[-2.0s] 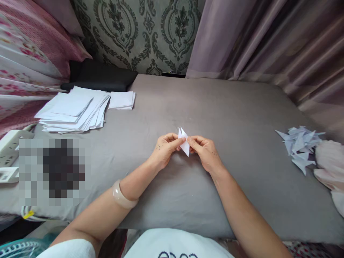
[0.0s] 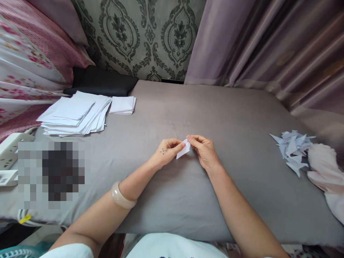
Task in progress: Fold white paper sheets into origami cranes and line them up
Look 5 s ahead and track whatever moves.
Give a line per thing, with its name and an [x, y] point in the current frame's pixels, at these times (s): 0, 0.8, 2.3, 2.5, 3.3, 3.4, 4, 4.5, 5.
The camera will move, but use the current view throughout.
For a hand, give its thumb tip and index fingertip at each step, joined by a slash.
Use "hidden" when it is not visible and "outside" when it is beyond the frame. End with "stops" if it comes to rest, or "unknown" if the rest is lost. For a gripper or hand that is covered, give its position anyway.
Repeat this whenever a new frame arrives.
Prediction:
white folded paper crane: [184, 148] [175, 142] [175, 139] [175, 138] [172, 144] stops
left hand: [188, 144]/[187, 149] [178, 139]/[175, 140] [177, 137]/[172, 137] [174, 137]/[171, 136] [165, 146]/[171, 143] [166, 145]/[170, 144] [169, 140]/[169, 143] stops

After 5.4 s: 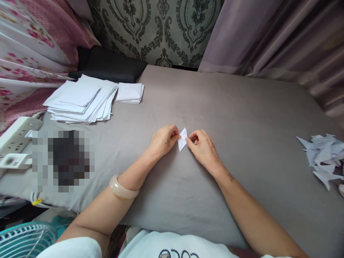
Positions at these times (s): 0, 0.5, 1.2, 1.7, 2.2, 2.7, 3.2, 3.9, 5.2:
white folded paper crane: [182, 139] [182, 140] [182, 140] [185, 138] [185, 136] [186, 134] [185, 134] [190, 145] [187, 140]
left hand: [178, 136]/[178, 137] [172, 134]/[178, 134] [168, 139]/[179, 141] [180, 143]/[183, 141] [187, 143]/[182, 141] [189, 141]/[186, 140] [184, 129]/[182, 134] [188, 142]/[188, 139] [181, 144]/[183, 146]
right hand: [188, 139]/[188, 140] [188, 145]/[180, 142] [193, 149]/[184, 141] [194, 149]/[185, 144] [202, 141]/[193, 138] [201, 142]/[192, 138] [199, 136]/[194, 135] [194, 141]/[192, 136] [192, 146]/[189, 147]

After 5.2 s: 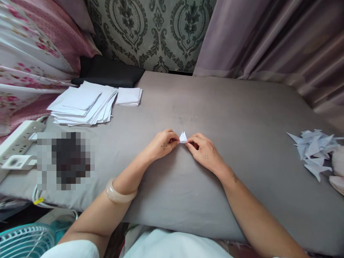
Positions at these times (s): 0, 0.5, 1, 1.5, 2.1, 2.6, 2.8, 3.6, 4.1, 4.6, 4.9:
left hand: [177, 141]/[180, 144] [178, 140]/[180, 143] [180, 138]/[179, 143] [180, 140]/[179, 143] [180, 140]/[178, 142] [180, 140]/[177, 142] [179, 139]/[180, 140] [178, 139]/[176, 137] [173, 134]/[174, 135] stops
right hand: [188, 144]/[186, 145] [188, 141]/[188, 144] [187, 141]/[188, 145] [187, 141]/[188, 145] [188, 141]/[188, 146] [188, 141]/[190, 146] [188, 141]/[192, 144] [188, 148]/[179, 143] [186, 150]/[179, 145] [186, 149]/[178, 145] [189, 152]/[178, 147]

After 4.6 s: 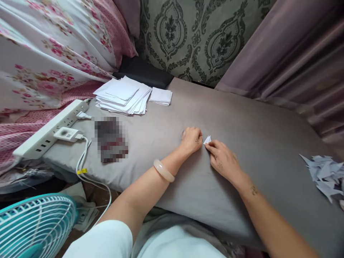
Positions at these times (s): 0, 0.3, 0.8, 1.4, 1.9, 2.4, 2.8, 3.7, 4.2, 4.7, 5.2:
white folded paper crane: [207, 140] [208, 141] [211, 143] [212, 143] [215, 149] [211, 147] stops
left hand: [200, 136]/[201, 137] [201, 137]/[201, 138] [207, 140]/[207, 141] [203, 142]/[207, 142] [212, 149]/[213, 145] [210, 145]/[208, 147] [210, 145]/[208, 145] [208, 142]/[206, 143] [204, 139]/[209, 136] [205, 141]/[211, 138] [215, 142]/[212, 144]
right hand: [213, 152]/[204, 147] [216, 154]/[205, 148] [221, 145]/[214, 140] [215, 148]/[212, 146] [217, 151]/[210, 149] [220, 149]/[215, 144] [216, 147]/[212, 147] [216, 145]/[213, 145] [226, 145]/[220, 138] [218, 146]/[215, 141] [217, 144]/[215, 144]

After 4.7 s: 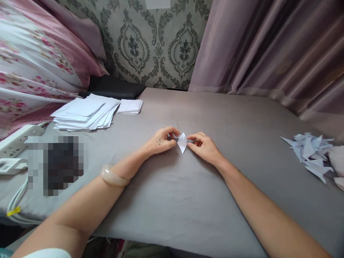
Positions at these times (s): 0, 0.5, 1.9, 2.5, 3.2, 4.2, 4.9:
left hand: [173, 142]/[179, 137] [184, 141]/[182, 144] [184, 141]/[184, 145] [184, 141]/[186, 142] [184, 141]/[186, 143] [186, 141]/[186, 143] [186, 140]/[187, 143]
right hand: [189, 144]/[186, 140] [188, 143]/[187, 143] [185, 136]/[184, 142] [186, 138]/[186, 141] [186, 140]/[187, 143] [187, 140]/[190, 144] [190, 141]/[187, 143]

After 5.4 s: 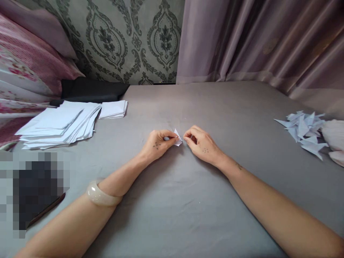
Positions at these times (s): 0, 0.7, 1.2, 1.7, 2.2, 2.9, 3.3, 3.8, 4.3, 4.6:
left hand: [179, 139]/[180, 141] [175, 140]/[172, 142] [161, 136]/[166, 133] [171, 140]/[170, 135] [177, 140]/[177, 140] stops
right hand: [186, 138]/[185, 141] [188, 132]/[181, 130] [185, 141]/[180, 138] [180, 142]/[180, 139] [182, 140]/[179, 140] [182, 141]/[178, 140] [174, 136]/[178, 144] [176, 142]/[178, 144] [177, 141]/[180, 141] [177, 142]/[181, 141]

